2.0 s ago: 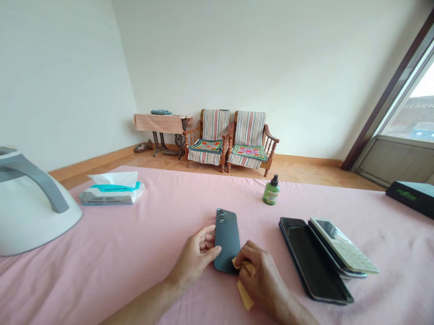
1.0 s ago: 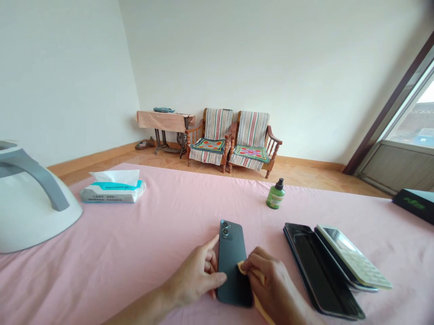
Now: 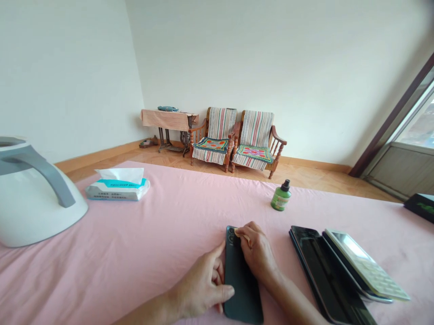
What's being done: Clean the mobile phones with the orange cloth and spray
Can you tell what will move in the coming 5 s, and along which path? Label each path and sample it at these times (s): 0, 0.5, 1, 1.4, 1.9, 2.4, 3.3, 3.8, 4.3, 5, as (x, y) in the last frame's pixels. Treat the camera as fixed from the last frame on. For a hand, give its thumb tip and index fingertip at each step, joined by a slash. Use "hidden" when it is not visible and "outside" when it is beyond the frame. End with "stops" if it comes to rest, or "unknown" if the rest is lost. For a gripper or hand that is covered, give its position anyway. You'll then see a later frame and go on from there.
orange cloth: (237, 233) (242, 240) (234, 236) (233, 236) (231, 237) (233, 244) (237, 244) (239, 243) (253, 275) (257, 271)
left hand: (234, 297)/(234, 242) (234, 297)/(235, 244) (233, 296)/(236, 249) (234, 297)/(236, 252) (233, 297)/(235, 249) (233, 298)/(236, 250) (233, 297)/(235, 248) (233, 300)/(237, 249) (233, 300)/(240, 256) (234, 300)/(240, 248)

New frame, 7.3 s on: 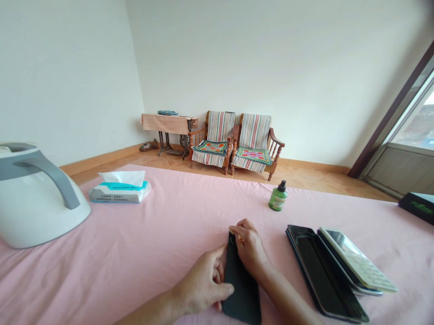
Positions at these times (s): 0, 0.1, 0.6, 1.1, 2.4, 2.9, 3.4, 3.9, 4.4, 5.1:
dark teal smartphone: (240, 275) (241, 276) (238, 277) (238, 279) (234, 281) (233, 281) (243, 275) (243, 278) stops
orange cloth: (239, 238) (243, 236) (238, 256) (236, 262) hidden hidden (240, 318) hidden hidden hidden
left hand: (230, 295)/(237, 248) (231, 295)/(236, 245) (232, 295)/(232, 243) outside/(237, 252) outside/(231, 243) outside/(231, 244) outside/(233, 244) unknown
right hand: (242, 237)/(233, 241) (248, 238)/(239, 243) (245, 264)/(232, 267) (245, 269)/(230, 273) (237, 257)/(225, 258) (241, 265)/(224, 262) (243, 314)/(227, 319) (249, 247)/(235, 244) (245, 246)/(231, 242) (248, 243)/(236, 239)

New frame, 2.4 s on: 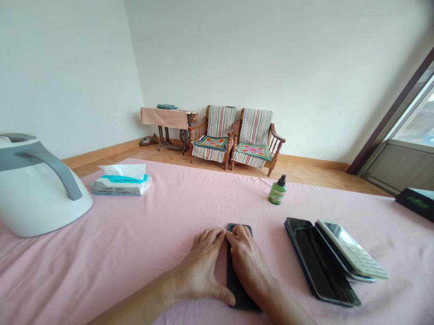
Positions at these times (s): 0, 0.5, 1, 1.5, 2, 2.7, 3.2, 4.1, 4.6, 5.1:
dark teal smartphone: (234, 268) (233, 268) (242, 263) (242, 265) (243, 268) (244, 267) (245, 268) (243, 268) (239, 269) (243, 266)
orange cloth: hidden hidden (239, 301) hidden hidden hidden hidden (243, 251) (245, 273) (248, 301)
left hand: (237, 307)/(231, 233) (237, 308)/(231, 234) (236, 322)/(233, 235) unknown
right hand: (236, 246)/(225, 247) (241, 254)/(224, 251) (242, 298)/(227, 302) (248, 237)/(235, 234) (244, 236)/(231, 233) (248, 233)/(236, 230) (252, 232)/(239, 230) (254, 259)/(238, 256) (243, 249)/(226, 242) (249, 316)/(235, 310)

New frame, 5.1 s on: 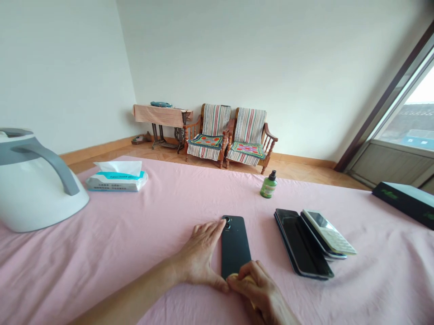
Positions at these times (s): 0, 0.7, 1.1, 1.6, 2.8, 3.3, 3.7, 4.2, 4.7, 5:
dark teal smartphone: (235, 250) (235, 249) (230, 233) (225, 228) (308, 243) (312, 243) stops
orange cloth: (239, 279) (254, 249) (246, 250) (258, 235) hidden hidden hidden (259, 253) (262, 259) (279, 285)
left hand: (228, 292)/(226, 223) (233, 294)/(236, 242) (232, 278)/(237, 244) (220, 251)/(224, 246) (302, 273)/(297, 257) (294, 262)/(295, 243) (251, 254)/(246, 239) (244, 248)/(240, 241) (242, 250)/(239, 242) (246, 247)/(239, 240)
right hand: (240, 291)/(227, 287) (246, 242)/(241, 244) (237, 238)/(231, 241) (252, 221)/(246, 220) unknown

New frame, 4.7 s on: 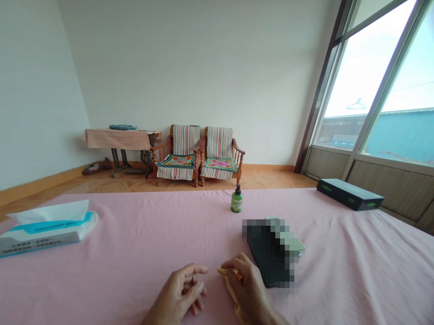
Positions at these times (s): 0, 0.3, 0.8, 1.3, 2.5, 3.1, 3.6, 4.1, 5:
dark teal smartphone: (267, 254) (267, 254) (267, 254) (267, 254) (267, 254) (268, 259) (268, 264) (223, 266) (142, 260)
orange cloth: (232, 287) (251, 313) outside (243, 295) (236, 324) stops
left hand: (209, 284)/(209, 274) (212, 279)/(209, 272) (231, 275)/(227, 269) (220, 263)/(222, 282) (214, 279)/(218, 272) (222, 293)/(224, 286) (220, 285)/(222, 282) (214, 261)/(218, 273) (146, 243)/(145, 241)
right hand: (227, 270)/(221, 275) (243, 300)/(238, 305) (254, 302)/(245, 302) (236, 268)/(237, 278) (274, 276)/(283, 265) (270, 282)/(286, 267) (270, 285)/(287, 260) (225, 289)/(243, 252) (238, 286)/(239, 265)

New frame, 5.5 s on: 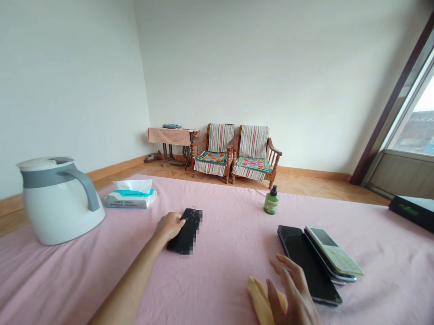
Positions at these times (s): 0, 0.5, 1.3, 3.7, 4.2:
black smartphone: (307, 264) (307, 264) (303, 259) (187, 229) (187, 231)
left hand: (186, 221)/(185, 217) (188, 222)/(186, 219) (228, 243)/(236, 238) (185, 221)/(182, 218) (183, 225)/(180, 221)
right hand: (271, 279)/(271, 265) (280, 278)/(276, 262) (304, 277)/(323, 269) (268, 288)/(264, 276) unknown

